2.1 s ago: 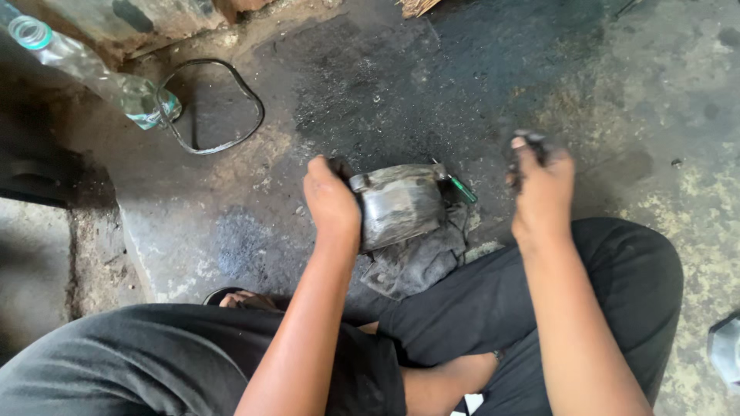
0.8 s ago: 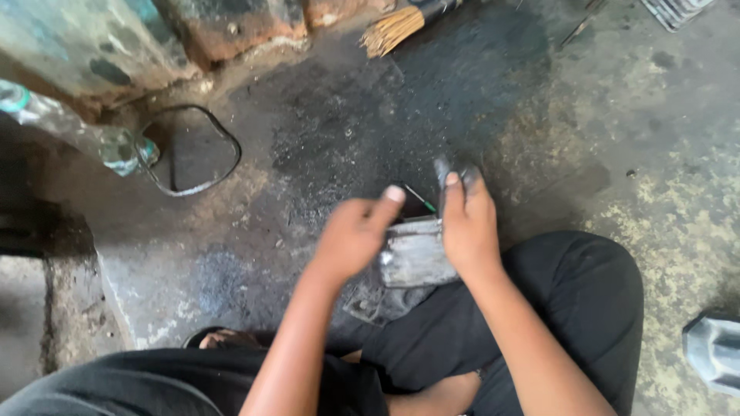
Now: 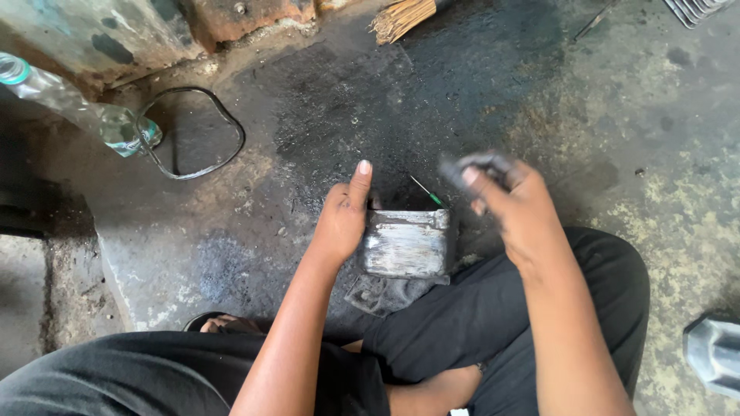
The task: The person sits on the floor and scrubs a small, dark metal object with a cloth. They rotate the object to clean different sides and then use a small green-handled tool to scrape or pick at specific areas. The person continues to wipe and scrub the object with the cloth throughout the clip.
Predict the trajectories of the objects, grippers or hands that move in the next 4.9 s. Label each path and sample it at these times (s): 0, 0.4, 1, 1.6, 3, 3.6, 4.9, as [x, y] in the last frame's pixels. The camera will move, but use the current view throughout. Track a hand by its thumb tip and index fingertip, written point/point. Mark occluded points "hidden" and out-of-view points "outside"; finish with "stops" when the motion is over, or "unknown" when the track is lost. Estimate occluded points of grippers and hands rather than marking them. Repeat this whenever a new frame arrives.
gray metal engine cover: [406, 244] [417, 236] [428, 255] [426, 248] [423, 252] [407, 252] [424, 235]
folded dark gray sandpaper: [468, 169] [450, 190] [483, 160] [468, 162] [450, 161] [411, 207] [435, 187]
left hand: [364, 165]/[373, 213] [369, 167]/[378, 215] [403, 231]/[407, 222] [401, 230]/[380, 219] [364, 210]/[379, 205] [407, 246]/[403, 235] [414, 223]/[413, 199]
right hand: [467, 176]/[464, 170] [453, 193]/[451, 183] [488, 164]/[489, 161] [477, 164]/[478, 163] [456, 164]/[452, 166] [415, 215]/[425, 204] [440, 197]/[453, 205]

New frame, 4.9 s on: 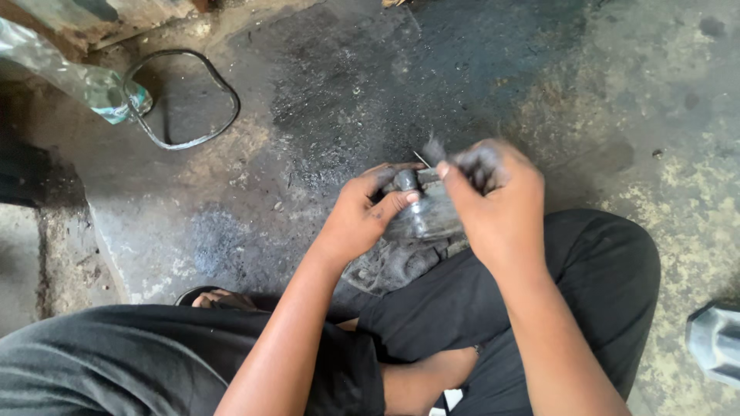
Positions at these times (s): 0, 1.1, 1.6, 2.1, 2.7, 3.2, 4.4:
gray metal engine cover: [428, 209] [432, 220] [425, 215] [434, 185] [418, 217] [436, 201] [404, 202]
folded dark gray sandpaper: [442, 158] [437, 160] [428, 156] [417, 168] [436, 161] [493, 134] [410, 166]
left hand: [418, 197]/[418, 170] [427, 206]/[426, 184] [428, 211]/[428, 182] [416, 189]/[410, 164] [417, 200]/[417, 175] [420, 196]/[413, 171] [429, 224]/[407, 166]
right hand: [447, 169]/[460, 178] [440, 166]/[456, 173] [428, 156]/[447, 164] [420, 171]/[433, 171] [430, 165]/[447, 169] [488, 153]/[505, 164] [406, 161]/[425, 154]

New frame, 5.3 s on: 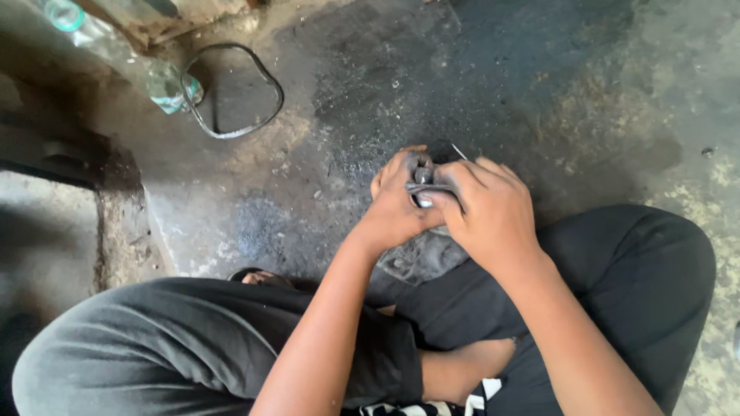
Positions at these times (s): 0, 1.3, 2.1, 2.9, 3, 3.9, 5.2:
gray metal engine cover: [424, 191] [426, 196] [409, 198] [416, 204] [487, 203] [423, 194] [417, 192]
folded dark gray sandpaper: [432, 190] [431, 171] [408, 161] [406, 154] [391, 139] [429, 172] [408, 164]
left hand: [455, 214]/[429, 150] [448, 219]/[420, 157] [437, 218]/[423, 168] [434, 222]/[414, 158] [444, 225]/[402, 139] [445, 221]/[423, 164] [438, 208]/[422, 151]
right hand: [430, 193]/[440, 178] [427, 179]/[433, 172] [393, 171]/[427, 156] [401, 163]/[418, 144] [387, 141]/[406, 130] [417, 178]/[435, 167] [411, 178]/[413, 165]

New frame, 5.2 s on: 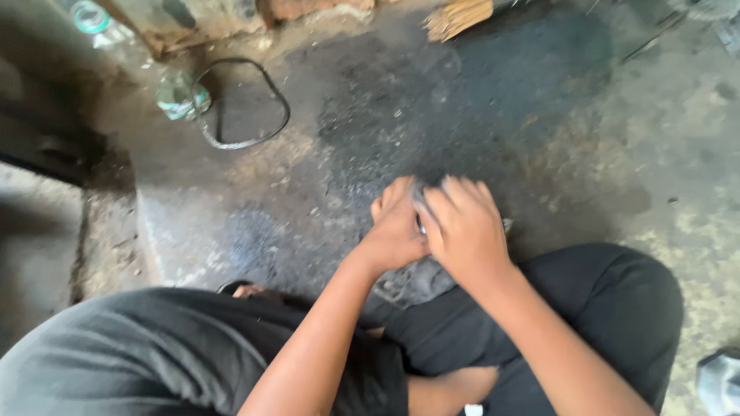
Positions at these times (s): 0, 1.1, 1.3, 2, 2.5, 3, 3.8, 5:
gray metal engine cover: [421, 222] [440, 218] [430, 218] [430, 217] [425, 218] [424, 219] [437, 221] [450, 211]
folded dark gray sandpaper: [420, 196] [462, 187] [448, 191] [451, 199] [438, 193] [426, 195] [462, 182] [420, 203]
left hand: [441, 239]/[428, 184] [456, 242]/[427, 191] [452, 242]/[432, 187] [451, 239]/[427, 186] [448, 240]/[426, 190] [450, 237]/[430, 188] [453, 242]/[424, 194] [443, 235]/[427, 191]
right hand: [422, 210]/[425, 198] [460, 189]/[467, 184] [441, 193]/[448, 189] [453, 204]/[461, 203] [441, 202]/[443, 195] [433, 203]/[435, 198] [460, 186]/[469, 182] [431, 224]/[425, 206]

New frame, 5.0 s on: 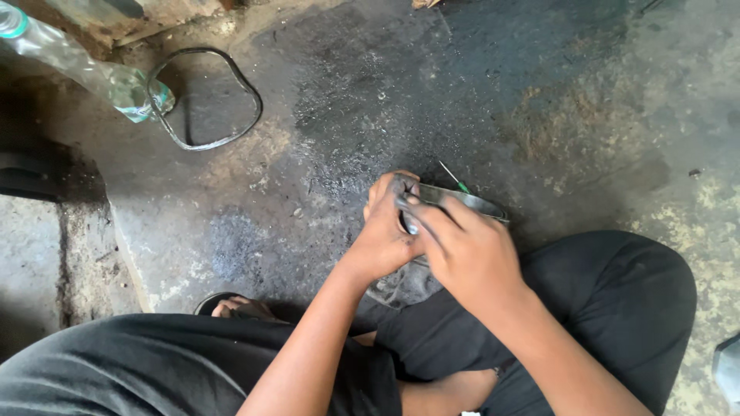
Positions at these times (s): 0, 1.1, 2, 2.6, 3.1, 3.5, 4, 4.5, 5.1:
gray metal engine cover: [445, 206] [443, 208] [426, 212] [423, 221] [420, 228] [421, 236] [437, 221] [442, 222] [444, 222]
folded dark gray sandpaper: [408, 205] [423, 217] [425, 205] [424, 186] [479, 173] [466, 175] [465, 189] [461, 170] [478, 181]
left hand: [438, 234]/[419, 184] [442, 228]/[420, 182] [445, 239]/[414, 177] [449, 239]/[420, 185] [457, 230]/[417, 194] [442, 242]/[397, 217] [434, 198]/[415, 193] [436, 207]/[419, 203] [434, 209]/[418, 203]
right hand: [421, 227]/[414, 209] [428, 231]/[429, 218] [419, 215]/[431, 202] [421, 192]/[444, 200] [481, 183]/[492, 187] [471, 188]/[480, 194] [467, 197]/[474, 176] [463, 179]/[464, 176] [479, 169]/[452, 167]

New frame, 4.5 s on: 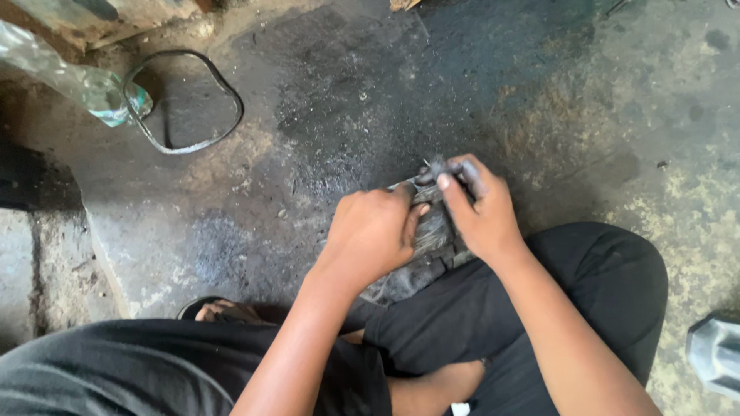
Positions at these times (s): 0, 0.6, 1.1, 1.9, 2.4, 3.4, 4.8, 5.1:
gray metal engine cover: [425, 222] [427, 221] [421, 221] [417, 215] [414, 212] [417, 211] [426, 223] [429, 220]
folded dark gray sandpaper: [442, 171] [459, 180] [492, 202] [481, 197] [456, 155] [447, 163] [451, 177] [457, 192]
left hand: [419, 207]/[403, 204] [418, 209]/[401, 203] [412, 203]/[397, 194] [408, 194]/[390, 197] [406, 191]/[388, 192] [407, 191]/[389, 187] [420, 203]/[407, 197] [421, 199]/[405, 203]
right hand: [444, 179]/[445, 176] [459, 169]/[433, 168] [495, 158]/[472, 170] [469, 210]/[480, 200] [486, 160]/[482, 156] [441, 169]/[429, 155] [448, 145]/[419, 165] [457, 160]/[416, 163]

